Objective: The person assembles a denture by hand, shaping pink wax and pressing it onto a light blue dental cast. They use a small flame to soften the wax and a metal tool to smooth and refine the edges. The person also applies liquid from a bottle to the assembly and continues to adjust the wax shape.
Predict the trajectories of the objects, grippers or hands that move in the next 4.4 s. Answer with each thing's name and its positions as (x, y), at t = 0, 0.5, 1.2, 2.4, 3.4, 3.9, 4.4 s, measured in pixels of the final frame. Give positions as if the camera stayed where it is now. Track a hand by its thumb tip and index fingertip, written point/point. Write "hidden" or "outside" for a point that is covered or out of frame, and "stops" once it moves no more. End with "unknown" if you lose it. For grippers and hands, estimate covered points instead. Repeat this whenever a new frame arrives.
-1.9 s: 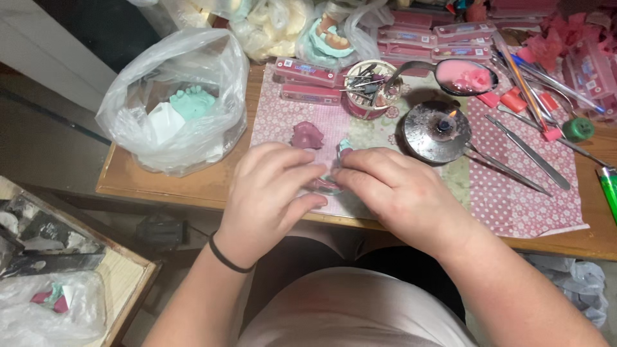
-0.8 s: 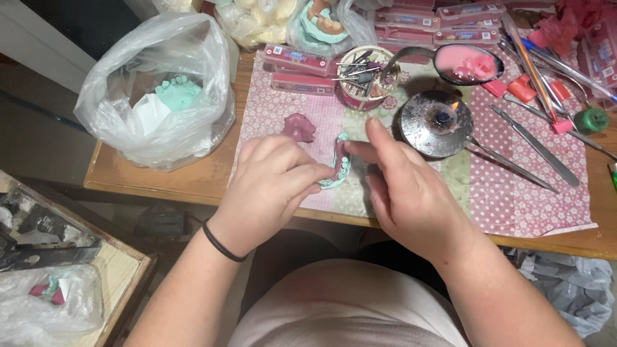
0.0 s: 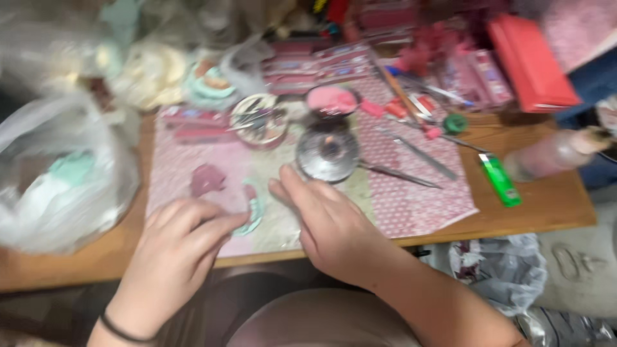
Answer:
light blue horseshoe-shaped lower dental cast with wax: (253, 206) (263, 205) (269, 207) stops
dark pink palate baseplate: (207, 179) (207, 179) (207, 179) (207, 179) (207, 179) (200, 192) (176, 219)
left hand: (227, 237)/(244, 219) (270, 234)/(255, 202) (280, 246)/(205, 191) (280, 248)/(196, 198) (196, 200)/(162, 169) (185, 200)/(167, 153) (168, 226)/(129, 188)
right hand: (313, 218)/(287, 173) (433, 175)/(431, 163) (421, 172)/(460, 133) (410, 172)/(480, 120) (413, 172)/(470, 123) (417, 168)/(453, 138) (179, 234)/(174, 188)

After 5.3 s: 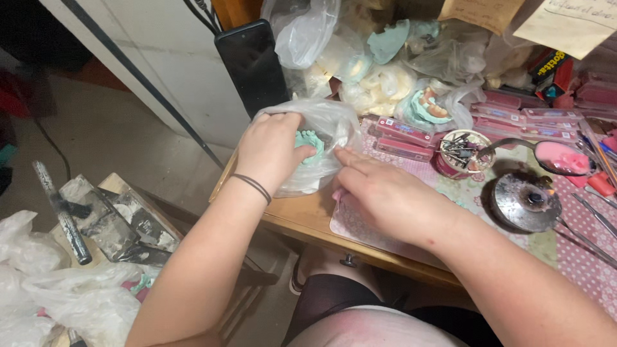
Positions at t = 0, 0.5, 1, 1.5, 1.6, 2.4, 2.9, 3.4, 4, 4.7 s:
dark pink palate baseplate: (338, 196) (345, 185) (368, 168) (377, 172) (379, 172) (373, 177) (367, 178) (363, 179) (362, 188) (364, 203)
light blue upper dental cast: (308, 146) (308, 147) (323, 154) (346, 192) (348, 192) (355, 185) (354, 184) (373, 175) (371, 182) (367, 188)
left hand: (313, 151)/(298, 132) (303, 149)/(309, 128) (333, 183)/(314, 118) (352, 216)/(351, 154) (353, 219)/(353, 155) (375, 209)/(368, 152) (380, 198)/(371, 155) (365, 189)/(365, 160) (372, 195)/(364, 169) (375, 199)/(368, 183)
right hand: (346, 200)/(345, 196) (354, 190)/(345, 174) (370, 172)/(361, 160) (392, 176)/(371, 156) (393, 174)/(373, 153) (384, 179)/(380, 162) (378, 182)/(374, 162) (383, 181)/(381, 156) (387, 184)/(380, 169) (438, 173)/(393, 154)

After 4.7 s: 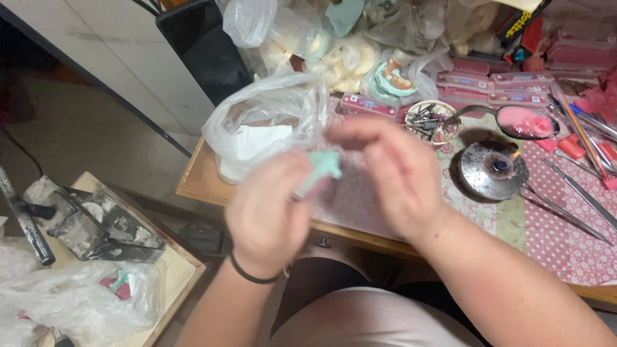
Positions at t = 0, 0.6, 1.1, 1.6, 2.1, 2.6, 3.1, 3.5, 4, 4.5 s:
light blue horseshoe-shaped lower dental cast with wax: (414, 207) (414, 207) (414, 207) (414, 207) (426, 198) (334, 132) (342, 131) stops
dark pink palate baseplate: (319, 187) (257, 147) (355, 182) (384, 178) (426, 194) (471, 212) stops
light blue upper dental cast: (320, 171) (263, 154) (337, 191) (358, 186) (359, 187) (359, 187) (359, 187) (442, 218) (462, 222) (462, 222)
pink wax stick: (547, 145) (547, 145) (547, 145) (541, 141) (600, 186) (547, 205) (559, 174) (549, 161) (518, 169) (539, 167)
left hand: (323, 182)/(314, 165) (254, 144)/(262, 144) (347, 190)/(351, 170) (373, 206)/(363, 151) (422, 232)/(430, 165) (348, 148)/(314, 119) (372, 215)/(352, 147) (442, 235)/(437, 180) (492, 174)/(503, 149) (496, 173)/(492, 147)
right hand: (372, 150)/(337, 133) (290, 303)/(259, 266) (541, 206)/(564, 216) (537, 139)/(562, 140) (603, 197)/outside (568, 200)/(573, 197) (578, 187)/outside (568, 174)/(615, 176) (523, 177)/(555, 180) (556, 178)/(578, 186)

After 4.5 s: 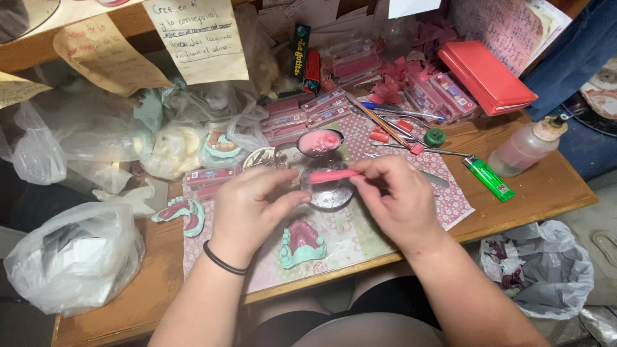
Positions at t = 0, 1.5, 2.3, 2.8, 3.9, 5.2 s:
pink wax stick: (334, 175) (325, 189) (329, 203) (334, 172) (322, 195) (330, 200)
left hand: (309, 193)/(297, 175) (308, 201)/(307, 189) (309, 210)/(309, 200) (292, 189)/(277, 182) (318, 213)/(314, 202) (312, 203)/(313, 196)
right hand: (352, 176)/(365, 177) (330, 208)/(348, 171) (340, 209)/(337, 191) (348, 176)/(349, 163) (343, 184)/(340, 192) (344, 204)/(339, 195)

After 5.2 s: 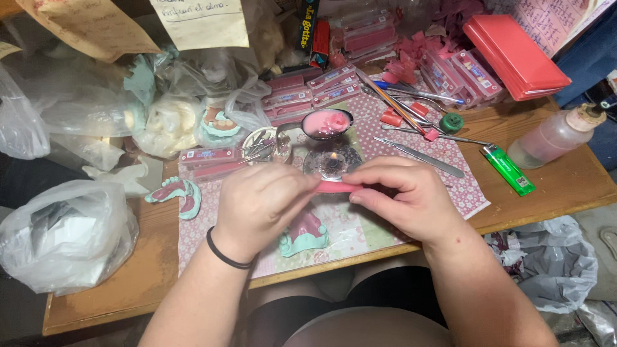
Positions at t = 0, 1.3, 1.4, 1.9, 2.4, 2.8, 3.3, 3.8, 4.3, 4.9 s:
pink wax stick: (336, 187) (325, 204) (319, 214) (308, 229) (307, 235) (315, 234) (319, 230) (315, 232) (312, 235) (311, 229)
left hand: (317, 189)/(318, 182) (322, 238)/(313, 187) (322, 232)/(314, 204) (309, 237)/(299, 215) (305, 242)/(294, 224) (315, 240)/(296, 225) (310, 238)/(299, 223) (305, 237)/(303, 220) (310, 236)/(301, 223) (297, 240)/(288, 227)
right hand: (351, 192)/(346, 181) (341, 210)/(349, 190) (339, 215)/(334, 192) (324, 231)/(312, 211) (325, 237)/(317, 218) (330, 237)/(326, 216) (328, 236)/(330, 213) (331, 246)/(322, 216) (327, 242)/(324, 221) (326, 242)/(335, 217)

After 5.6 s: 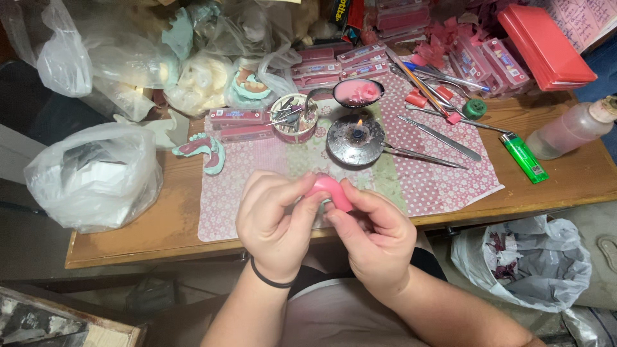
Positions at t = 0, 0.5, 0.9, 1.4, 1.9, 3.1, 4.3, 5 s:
pink wax stick: (330, 187) (334, 190) (336, 187) (339, 188) (348, 167) (333, 176) stops
left hand: (322, 189)/(313, 182) (307, 199)/(316, 188) (334, 201)/(324, 165) (331, 187)/(334, 173) (316, 204)/(299, 147) (333, 219)/(316, 172) (336, 210)/(321, 158) (356, 219)/(321, 164)
right hand: (332, 216)/(348, 190) (335, 217)/(347, 188) (343, 212)/(356, 186) (339, 217)/(354, 191) (358, 187)/(365, 164) (338, 189)/(337, 176) (341, 194)/(341, 171) (356, 185)/(347, 169)

